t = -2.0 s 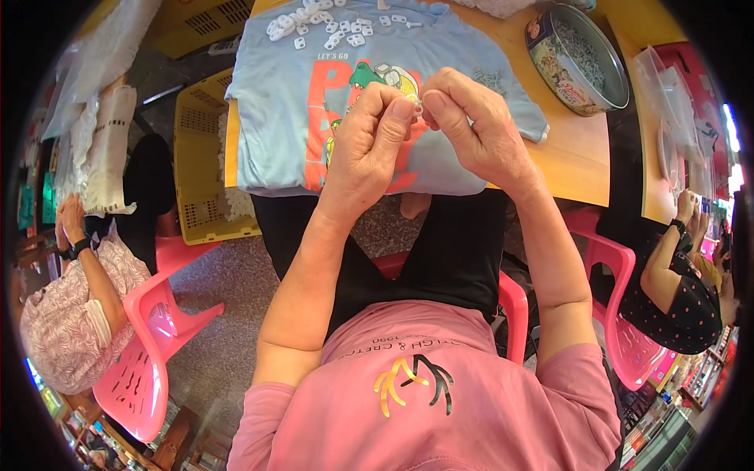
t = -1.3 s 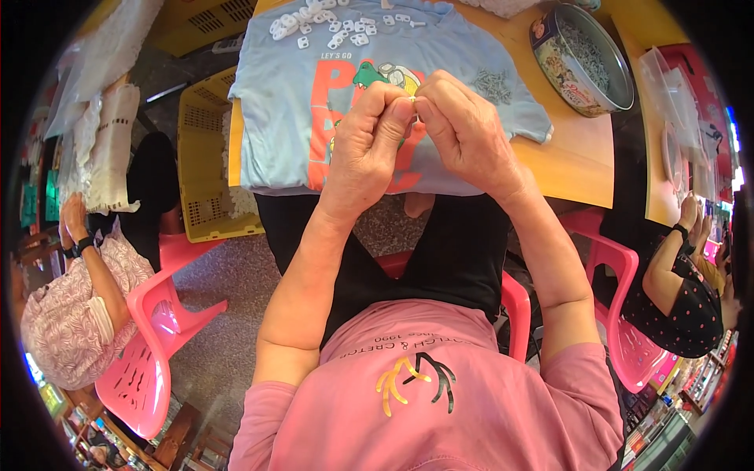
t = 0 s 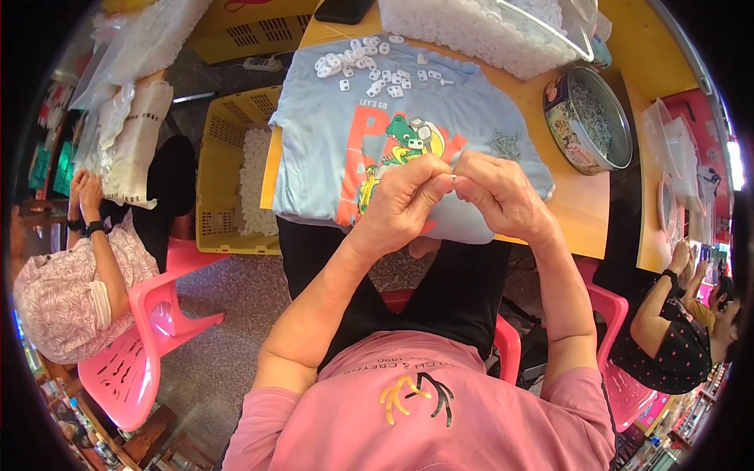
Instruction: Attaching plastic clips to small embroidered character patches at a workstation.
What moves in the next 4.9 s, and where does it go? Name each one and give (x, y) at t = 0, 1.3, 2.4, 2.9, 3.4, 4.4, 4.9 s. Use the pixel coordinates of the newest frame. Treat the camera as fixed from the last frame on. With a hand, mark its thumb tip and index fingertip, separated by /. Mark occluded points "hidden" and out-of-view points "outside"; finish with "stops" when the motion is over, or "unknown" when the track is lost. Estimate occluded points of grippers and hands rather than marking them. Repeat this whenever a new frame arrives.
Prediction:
small white plastic clip insert: (454, 178) (441, 161) (426, 146) (430, 144) (431, 144) (432, 146) (419, 142)
white plastic clip shell: hidden hidden (435, 150) (450, 140) (450, 140) (442, 143) (425, 139)
left hand: (448, 179)/(447, 184) (435, 159)/(438, 170) (417, 146)/(426, 156) (423, 149)/(432, 155) (425, 149)/(432, 158) (428, 150)/(436, 157) (418, 149)/(424, 159)
right hand: (456, 185)/(470, 186) (392, 51)/(392, 42) (447, 154)/(440, 144) (465, 141)/(451, 136) (462, 142)/(452, 135) (453, 148)/(445, 136) (434, 145)/(431, 138)

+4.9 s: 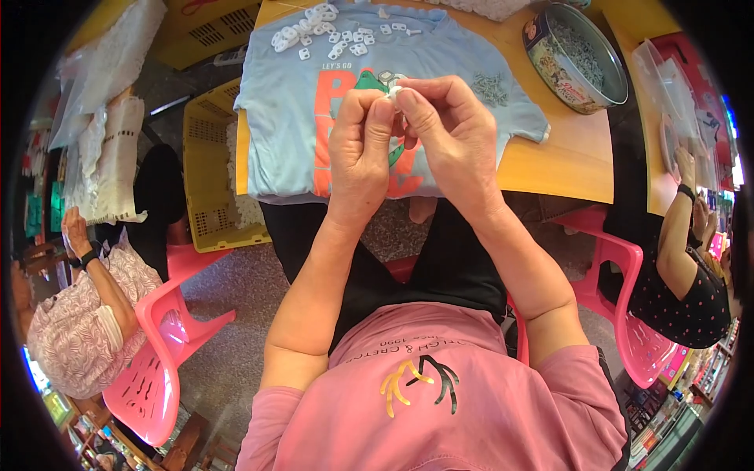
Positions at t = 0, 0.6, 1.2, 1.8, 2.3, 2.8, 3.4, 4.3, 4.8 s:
small white plastic clip insert: (390, 97) (382, 110) (373, 113) (217, 223) hidden hidden hidden hidden hidden
white plastic clip shell: (396, 92) (384, 99) (373, 109) (217, 223) hidden hidden hidden hidden hidden
left hand: (389, 103)/(398, 113) (379, 104)/(397, 71) (373, 121)/(402, 83) (366, 93)/(373, 66) (382, 96)/(390, 72) (368, 95)/(374, 82) (375, 97)/(375, 90) (384, 104)/(384, 97) (387, 106)/(388, 99)
right hand: (405, 95)/(401, 89) (403, 96)/(380, 91) (393, 102)/(370, 96) (293, 42)/(289, 34) (342, 34)/(357, 27) (372, 27)/(377, 36) (407, 89)/(397, 95) (403, 98)/(403, 92) (501, 109)/(503, 103)

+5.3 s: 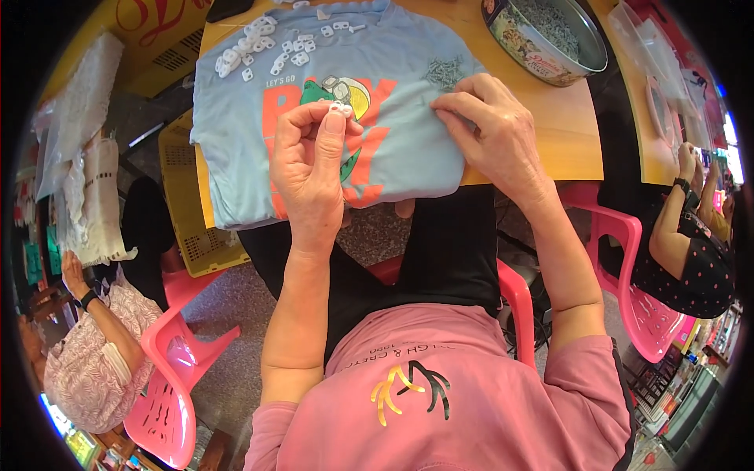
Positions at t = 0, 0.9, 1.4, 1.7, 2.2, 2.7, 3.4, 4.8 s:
small white plastic clip insert: (341, 110) (343, 108) (344, 108) (344, 108) (344, 109) (345, 110) (346, 110) (365, 114)
tiny metal spring: hidden hidden hidden hidden hidden hidden (412, 77) (371, 100)
right hand: (453, 108)/(453, 99) (444, 85)/(446, 82) (449, 90)/(452, 83) (437, 96)/(443, 89) (436, 95)/(442, 91) (444, 97)/(446, 87) (426, 79)/(414, 78) (373, 87)/(374, 106)

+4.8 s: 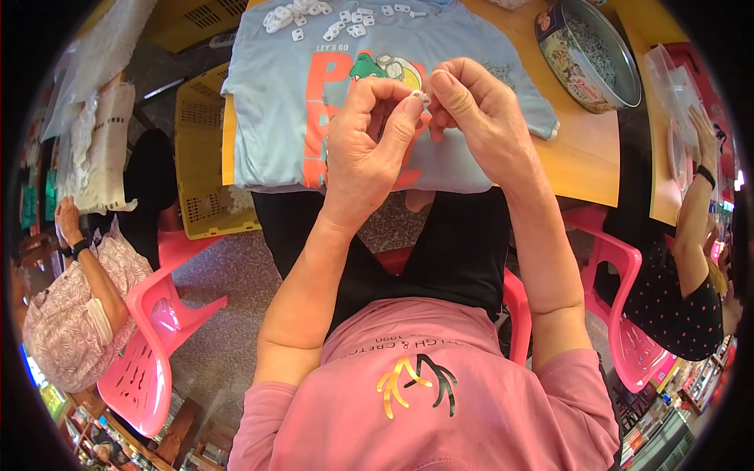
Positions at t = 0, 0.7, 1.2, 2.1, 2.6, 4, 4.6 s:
small white plastic clip insert: (419, 97) (419, 97) (417, 96) (407, 83) (392, 82) (405, 94) (400, 90)
tiny metal spring: (428, 85) (424, 90) hidden hidden (402, 84) hidden (412, 101)
left hand: (418, 103)/(412, 98) (418, 102)/(413, 96) (418, 101)/(411, 96) (406, 90)/(402, 89) (390, 86)/(397, 90) (401, 96)/(403, 108) (393, 92)/(401, 105)
right hand: (436, 72)/(427, 92) (433, 75)/(430, 87) (422, 80)/(433, 81) (419, 71)/(414, 78) (420, 67)/(406, 80) (419, 98)/(426, 105) (431, 98)/(437, 97)

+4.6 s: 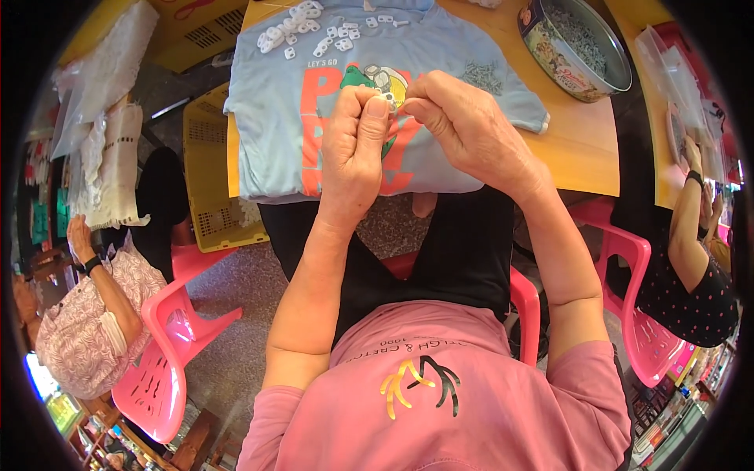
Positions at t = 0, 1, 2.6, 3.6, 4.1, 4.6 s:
small white plastic clip insert: (386, 99) (394, 102) (385, 93) (376, 92) stops
white plastic clip shell: hidden hidden hidden (355, 40) (404, 81) (398, 85)
left hand: (380, 101)/(389, 113) (386, 104)/(391, 113) (377, 97)/(385, 107) (370, 98)/(381, 108) stops
right hand: (416, 104)/(423, 102) (409, 105)/(417, 109) (328, 13)/(330, 3) (359, 32)/(356, 33) (421, 76)/(400, 69) (414, 81)/(397, 72)

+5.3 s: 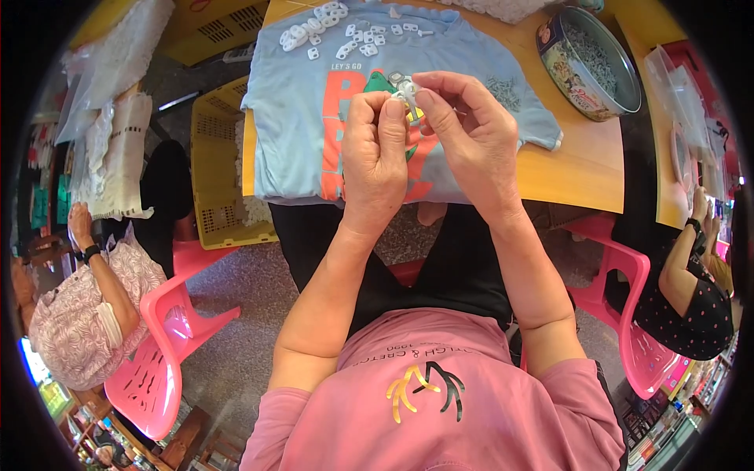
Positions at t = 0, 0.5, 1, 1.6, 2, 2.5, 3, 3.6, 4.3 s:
small white plastic clip insert: (398, 98) (392, 95) (395, 96) (393, 95) (388, 97) (389, 94) (391, 107) (382, 119) (387, 123)
white plastic clip shell: (410, 91) (403, 88) (405, 87) (400, 86) (394, 89) (394, 86) (396, 96) (386, 109) (386, 119)
left hand: (397, 102)/(401, 108) (395, 104)/(399, 108) (396, 103)/(399, 110) (393, 103)/(398, 107) (389, 105)/(393, 108) (390, 102)/(396, 108) (382, 110)/(389, 71) (386, 126)/(403, 87) (398, 133)/(399, 99)
right hand: (424, 99)/(421, 80) (416, 94)/(412, 76) (418, 93)/(414, 75) (411, 94)/(406, 79) (406, 94)/(402, 82) (409, 91)/(402, 80) (416, 90)/(398, 84) (405, 109)/(385, 97) (407, 120)/(388, 109)

